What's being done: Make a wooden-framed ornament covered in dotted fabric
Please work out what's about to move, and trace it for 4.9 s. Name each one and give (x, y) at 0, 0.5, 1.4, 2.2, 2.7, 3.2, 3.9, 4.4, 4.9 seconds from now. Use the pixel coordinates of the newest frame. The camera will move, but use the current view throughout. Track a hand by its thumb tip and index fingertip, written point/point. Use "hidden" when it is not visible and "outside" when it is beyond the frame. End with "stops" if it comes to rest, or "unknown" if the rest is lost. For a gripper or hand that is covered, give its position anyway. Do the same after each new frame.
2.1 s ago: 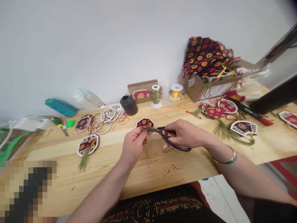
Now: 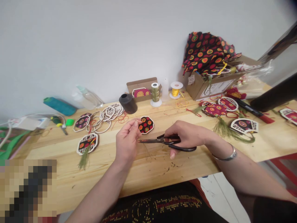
black scissors: (167, 142) (173, 124) (178, 127) stops
thin green thread: (139, 133) (141, 135) (142, 137) (140, 112) (139, 128) (118, 119) (137, 108) (135, 103) (134, 103)
left hand: (140, 121)/(142, 121) (141, 123)/(144, 124) (142, 123)/(144, 124) (143, 126)/(147, 128) (140, 125)/(145, 129) (112, 118)/(121, 118) (138, 103)/(142, 115) (133, 99)/(141, 107) (136, 102)/(138, 116)
right hand: (165, 156)/(176, 146) (168, 130)/(178, 128) (156, 136)/(158, 132) (140, 56)/(142, 59) unknown

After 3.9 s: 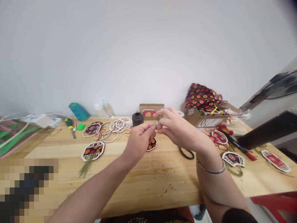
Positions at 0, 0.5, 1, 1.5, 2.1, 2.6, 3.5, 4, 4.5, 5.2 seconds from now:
thin green thread: (156, 128) (155, 124) (155, 124) (154, 119) (153, 121) (152, 123) (152, 123) stops
left hand: (159, 124)/(159, 133) (155, 121)/(157, 127) (158, 123)/(156, 134) (151, 119)/(154, 125) (153, 122)/(156, 129) (152, 121)/(154, 128) (153, 122)/(154, 130) (154, 119)/(154, 125) (153, 121)/(154, 129) (154, 122)/(154, 130)
right hand: (159, 128)/(158, 132) (162, 122)/(161, 129) (158, 121)/(157, 127) (158, 116)/(157, 116) (154, 119)/(157, 124) (151, 121)/(153, 124) (152, 123)/(152, 117) (155, 117)/(156, 118) (153, 118)/(156, 123) (154, 119)/(155, 121)

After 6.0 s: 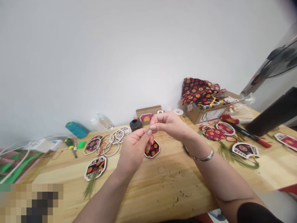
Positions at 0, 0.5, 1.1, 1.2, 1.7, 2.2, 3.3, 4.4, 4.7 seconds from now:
thin green thread: (150, 129) (149, 127) (150, 124) (150, 124) (149, 129) (156, 130) (164, 126) (153, 139) (151, 140)
left hand: (152, 130)/(153, 139) (152, 128)/(155, 132) (151, 128)/(154, 131) (151, 128)/(154, 130) (151, 130)/(152, 137) (156, 132)/(159, 136) (161, 137)/(164, 139) (157, 132)/(149, 141) (154, 131)/(150, 137)
right hand: (148, 127)/(153, 130) (148, 124)/(152, 129) (149, 118)/(150, 126) (151, 114)/(149, 123) (147, 128)/(151, 129) (154, 120)/(159, 125) (167, 109)/(171, 117) (152, 134)/(157, 139) (152, 145)/(153, 151)

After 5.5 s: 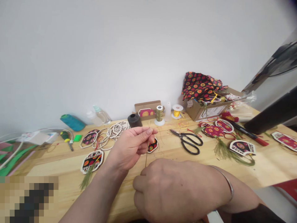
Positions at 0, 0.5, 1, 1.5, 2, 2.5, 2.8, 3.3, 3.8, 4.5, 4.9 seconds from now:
black scissors: (187, 140) (187, 140) (187, 140) (187, 140) (187, 140) (187, 140) (187, 140) (187, 140) (185, 140) (189, 136) (178, 142)
thin green thread: (147, 155) (147, 158) (146, 143) (151, 130) (151, 128) (152, 130) (152, 130) (152, 130) (151, 133) (148, 130) (144, 126)
left hand: (157, 131)/(157, 133) (157, 129)/(155, 133) (153, 126)/(150, 135) (157, 129)/(154, 133) (158, 131)/(157, 134) (158, 130)/(158, 136) (154, 128)/(157, 133) (152, 127)/(153, 131) (149, 129)/(154, 133) (146, 127)/(151, 131) (139, 124)/(145, 127)

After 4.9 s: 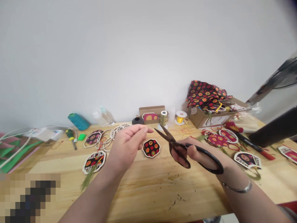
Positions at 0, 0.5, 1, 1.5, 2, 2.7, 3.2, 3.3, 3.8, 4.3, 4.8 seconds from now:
black scissors: (185, 150) (183, 151) (186, 151) (188, 151) (193, 150) (194, 146) (199, 158) stops
thin green thread: (150, 131) (156, 136) (160, 137) (159, 138) (159, 138) (154, 136) (155, 136) (155, 136) (163, 147) (164, 137) (162, 136)
left hand: (146, 129)/(151, 132) (154, 134)/(159, 139) (160, 137)/(167, 141) (160, 137)/(165, 141) (160, 137)/(164, 140) (151, 133)/(155, 136) (152, 133)/(155, 136) (152, 133)/(155, 136) (151, 131)/(154, 135) (159, 136)/(163, 142) (163, 136)/(165, 143)
right hand: (193, 151)/(180, 164) (188, 150)/(174, 166) (187, 152)/(175, 165) (184, 154)/(177, 165) (185, 153)/(183, 164) (195, 145)/(196, 143) (178, 160)/(177, 164) (177, 160)/(176, 165) (174, 155)/(173, 160) (168, 138)/(169, 144) (165, 133)/(165, 140)

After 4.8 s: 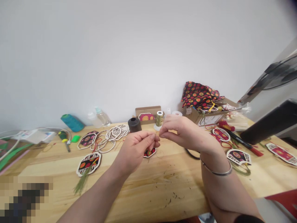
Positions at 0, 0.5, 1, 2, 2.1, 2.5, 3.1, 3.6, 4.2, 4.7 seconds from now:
thin green thread: (157, 134) (151, 126) (152, 127) (154, 134) (154, 134) (155, 133) (154, 129) stops
left hand: (158, 135)/(160, 141) (148, 126)/(145, 137) (150, 127)/(147, 135) (156, 132)/(161, 132) (156, 133)/(161, 135) (155, 133)/(158, 143) (154, 132)/(154, 144) (154, 132)/(153, 146) (154, 133)/(157, 140) (155, 129)/(161, 133)
right hand: (160, 132)/(160, 138) (158, 125)/(154, 125) (154, 126)/(155, 127) (155, 133)/(156, 137) (156, 131)/(157, 136) (156, 129)/(158, 135) (158, 123)/(159, 129) (154, 134)/(153, 130) (152, 130)/(156, 132) (154, 127)/(159, 130)

